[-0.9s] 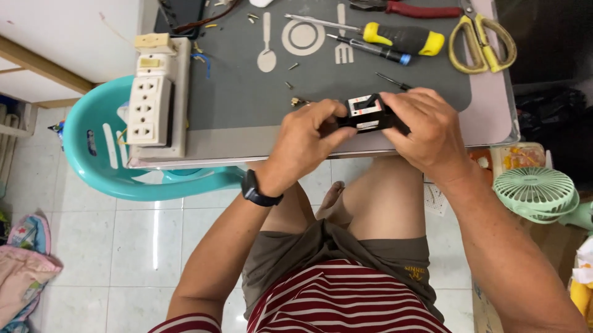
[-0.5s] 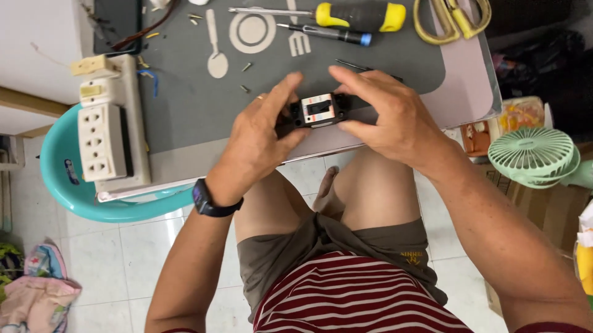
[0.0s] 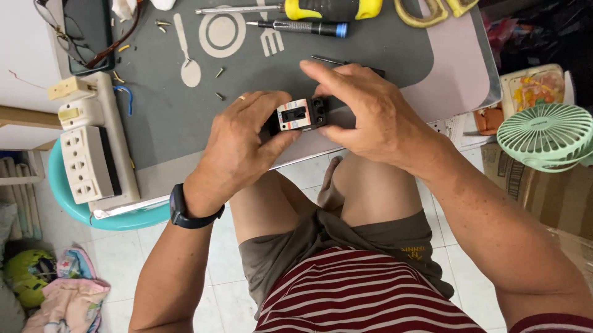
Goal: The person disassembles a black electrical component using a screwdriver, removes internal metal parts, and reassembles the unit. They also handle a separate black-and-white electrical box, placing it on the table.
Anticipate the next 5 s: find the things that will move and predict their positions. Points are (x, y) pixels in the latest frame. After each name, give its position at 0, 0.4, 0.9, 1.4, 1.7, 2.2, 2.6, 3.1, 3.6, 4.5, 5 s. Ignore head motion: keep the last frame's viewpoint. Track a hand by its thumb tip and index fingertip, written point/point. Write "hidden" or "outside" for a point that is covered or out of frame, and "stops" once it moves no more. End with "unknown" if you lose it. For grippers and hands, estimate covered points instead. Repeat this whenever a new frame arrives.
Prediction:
black breaker cover with white label: (296, 115) (294, 113) (288, 119) (292, 112) (308, 81) (307, 51) (276, 61) stops
black breaker base with metal contacts: hidden hidden (275, 138) (280, 132) (288, 125) (286, 124) (286, 124) (286, 124) (288, 122) (294, 119) (294, 120)
small brass terminal piece: (222, 119) (222, 119) (222, 119) (222, 119) (222, 119) (222, 119) (222, 119) (239, 111) hidden hidden hidden
left hand: (297, 129)/(289, 101) (294, 129)/(287, 101) (284, 141)/(261, 90) (284, 139)/(257, 88) (283, 140)/(254, 89) (223, 164)/(202, 149) (203, 144)/(200, 131) (231, 109)/(230, 112) (263, 142)/(268, 136) (257, 145)/(266, 150) (263, 143)/(276, 146)
right hand: (325, 124)/(306, 66) (327, 127)/(308, 70) (287, 128)/(293, 114) (285, 124)/(274, 106) (298, 102)/(288, 70) (301, 69)/(295, 34) (278, 73)/(260, 44) (339, 94)/(331, 85) (318, 131)/(305, 93) (316, 126)/(306, 95) (322, 121)/(306, 94)

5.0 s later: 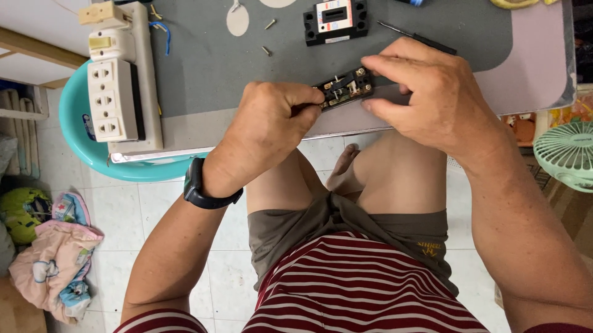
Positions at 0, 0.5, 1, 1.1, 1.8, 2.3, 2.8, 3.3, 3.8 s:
black breaker cover with white label: (335, 20) (335, 20) (335, 20) (335, 20) (335, 20) (335, 20) (335, 20) (338, 18) (352, 79)
left hand: (308, 108)/(320, 113) (308, 112)/(318, 101) (317, 108)/(324, 103) (316, 107)/(323, 102) (311, 108)/(323, 92) (314, 104)/(323, 105) (311, 112)/(320, 104) (329, 44)/outside (345, 102)/(349, 54)
right hand: (375, 95)/(365, 62) (371, 97)/(364, 61) (376, 94)/(366, 65) (374, 95)/(366, 67) (372, 97)/(366, 72) (371, 97)/(365, 71) (371, 98)/(365, 72) (374, 104)/(370, 65) (399, 117)/(393, 24)

